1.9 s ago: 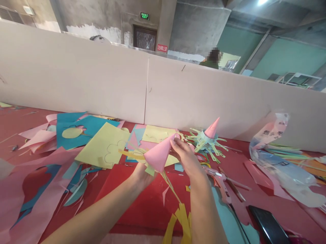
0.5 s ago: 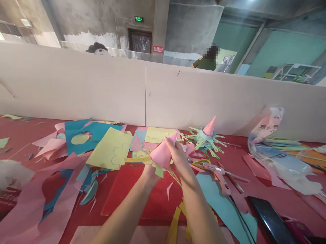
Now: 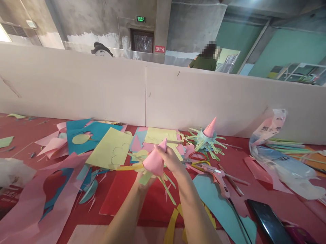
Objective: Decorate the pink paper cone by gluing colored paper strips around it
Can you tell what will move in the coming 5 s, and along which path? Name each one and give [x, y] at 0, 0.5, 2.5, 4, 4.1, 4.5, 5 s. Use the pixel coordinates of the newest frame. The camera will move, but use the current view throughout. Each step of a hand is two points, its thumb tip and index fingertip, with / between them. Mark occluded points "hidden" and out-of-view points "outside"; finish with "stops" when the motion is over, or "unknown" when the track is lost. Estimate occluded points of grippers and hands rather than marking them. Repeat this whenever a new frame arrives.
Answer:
pink paper cone with yellow strips: [155, 161] [157, 159] [156, 153] stops
white pen: [174, 142] [174, 142] [194, 141] [188, 144] [183, 148] [176, 156] [174, 156]
left hand: [148, 157]/[154, 152] [154, 155]/[157, 147] [153, 153]/[158, 146] [156, 155]/[159, 147] [156, 153]/[158, 145] [157, 153]/[163, 145] [156, 154]/[163, 146]
right hand: [157, 145]/[151, 148] [157, 143]/[151, 149] [188, 136]/[186, 138] [187, 135]/[179, 130] [180, 137]/[174, 136] [165, 142]/[167, 149] [165, 141]/[165, 149]

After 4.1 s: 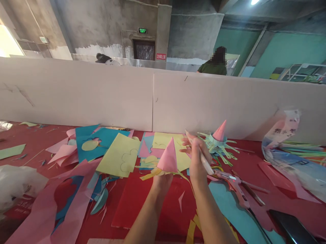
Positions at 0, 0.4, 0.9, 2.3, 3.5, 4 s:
white pen: [200, 153] [191, 162] [189, 162] [187, 161] stops
right hand: [196, 141]/[188, 141] [179, 147]/[181, 155] [179, 146]/[179, 155] [178, 147]/[179, 156] stops

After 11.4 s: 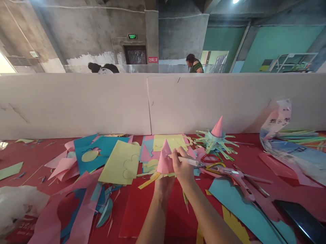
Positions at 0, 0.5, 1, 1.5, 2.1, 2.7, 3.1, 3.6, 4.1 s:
left hand: [166, 159]/[170, 151] [163, 158]/[165, 149] stops
right hand: [175, 151]/[178, 161] [172, 151]/[176, 162] [168, 152]/[172, 163] [169, 154]/[175, 164] [169, 152]/[173, 163] [170, 153]/[173, 164] [169, 153]/[174, 164] [170, 153]/[173, 163] [172, 151]/[176, 163]

